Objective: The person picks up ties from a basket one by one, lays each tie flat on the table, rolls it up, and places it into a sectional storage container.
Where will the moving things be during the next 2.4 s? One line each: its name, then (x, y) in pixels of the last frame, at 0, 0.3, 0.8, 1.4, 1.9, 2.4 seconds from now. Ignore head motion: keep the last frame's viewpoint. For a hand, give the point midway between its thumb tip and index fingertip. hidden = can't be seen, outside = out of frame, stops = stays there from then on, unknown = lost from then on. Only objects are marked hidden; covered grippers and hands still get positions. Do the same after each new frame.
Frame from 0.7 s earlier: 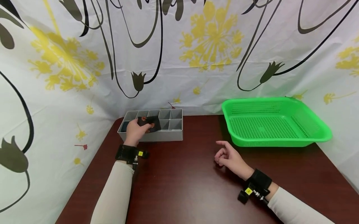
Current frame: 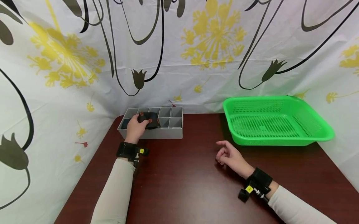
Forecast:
left hand: (144, 118) (143, 117) (150, 119) (150, 121) (153, 120) unknown

